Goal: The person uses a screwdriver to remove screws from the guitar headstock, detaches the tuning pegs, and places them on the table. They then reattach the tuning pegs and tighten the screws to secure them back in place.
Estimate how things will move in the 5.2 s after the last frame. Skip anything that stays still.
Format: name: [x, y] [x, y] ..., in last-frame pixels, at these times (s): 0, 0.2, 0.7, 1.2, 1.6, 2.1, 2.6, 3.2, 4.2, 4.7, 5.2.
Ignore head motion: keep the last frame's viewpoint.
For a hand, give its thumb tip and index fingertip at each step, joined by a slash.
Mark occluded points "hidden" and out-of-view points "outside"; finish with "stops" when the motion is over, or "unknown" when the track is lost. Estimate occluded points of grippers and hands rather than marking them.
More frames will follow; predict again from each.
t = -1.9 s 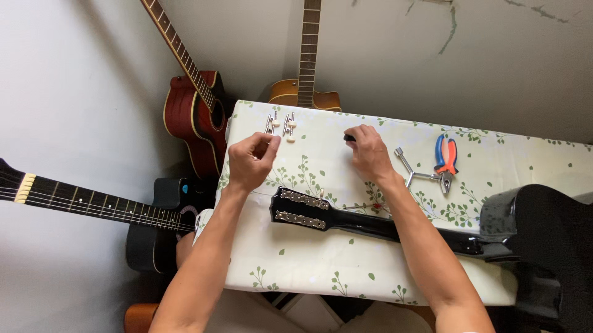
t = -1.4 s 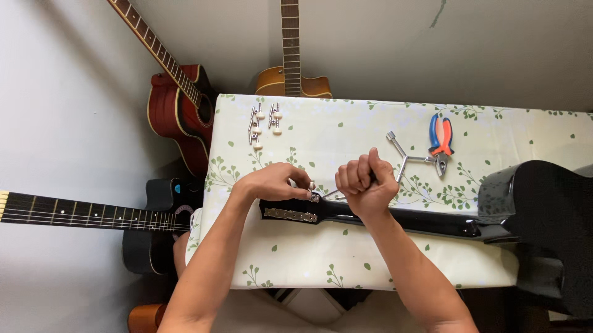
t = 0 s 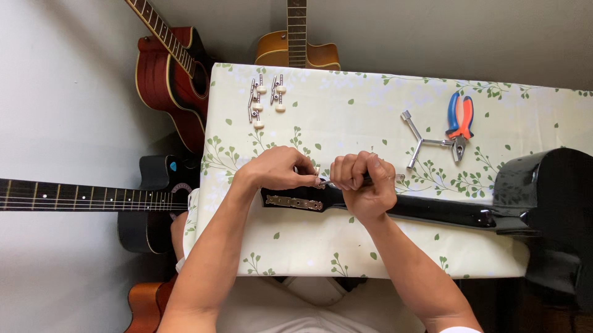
black-handled screwdriver: [359, 179] [358, 180] [347, 180] [348, 179] [348, 179] [349, 178] [349, 182] [357, 183] [347, 173] stops
left hand: [318, 183]/[315, 181] [318, 183]/[315, 182] [317, 182]/[315, 181] [321, 182]/[317, 183] [318, 181]/[315, 183] [306, 181]/[309, 185] [320, 198]/[319, 185] [324, 193]/[332, 178] [321, 184]/[326, 178] stops
right hand: [374, 156]/[360, 188] [369, 161]/[355, 192] [359, 164]/[346, 181] [367, 152]/[354, 184] [358, 158]/[361, 187] [352, 179]/[338, 165] [336, 185]/[349, 160] [348, 185]/[364, 173] [350, 178]/[357, 164] [347, 185]/[354, 174] [352, 181]/[363, 171]

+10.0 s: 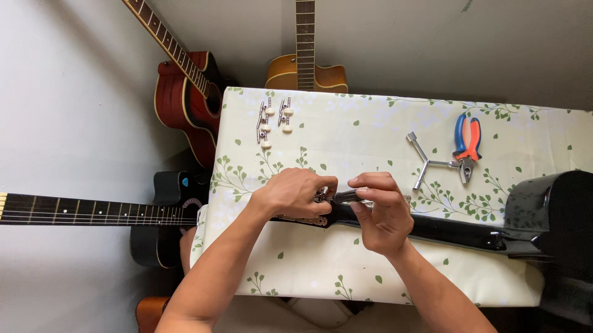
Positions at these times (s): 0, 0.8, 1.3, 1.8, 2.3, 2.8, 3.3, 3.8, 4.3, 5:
right hand: [357, 200]/[358, 192] [349, 203]/[358, 195] [348, 206]/[355, 198] [348, 206]/[353, 200] [346, 211]/[354, 200] [349, 209]/[354, 201] [355, 204]/[357, 196] [355, 207]/[356, 194] [360, 201]/[358, 191] [351, 203]/[360, 193]

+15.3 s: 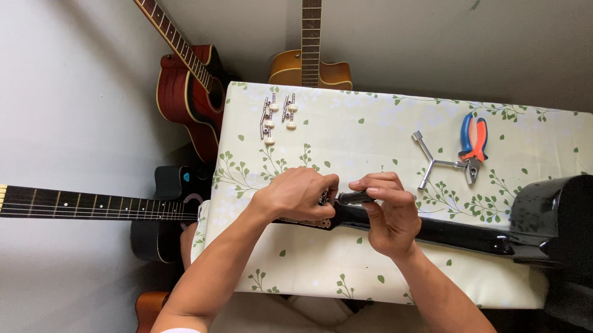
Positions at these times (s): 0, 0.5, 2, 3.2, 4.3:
black-handled screwdriver: [351, 197] [347, 200] [366, 174] [375, 148] [375, 148]
left hand: [329, 205]/[327, 197] [329, 206]/[326, 197] [326, 210]/[330, 199] [319, 211]/[330, 184] [317, 214]/[327, 194]
right hand: [366, 203]/[365, 196] [352, 205]/[368, 195] [358, 171]/[358, 163] [336, 194]/[340, 196] [336, 199]/[335, 195]

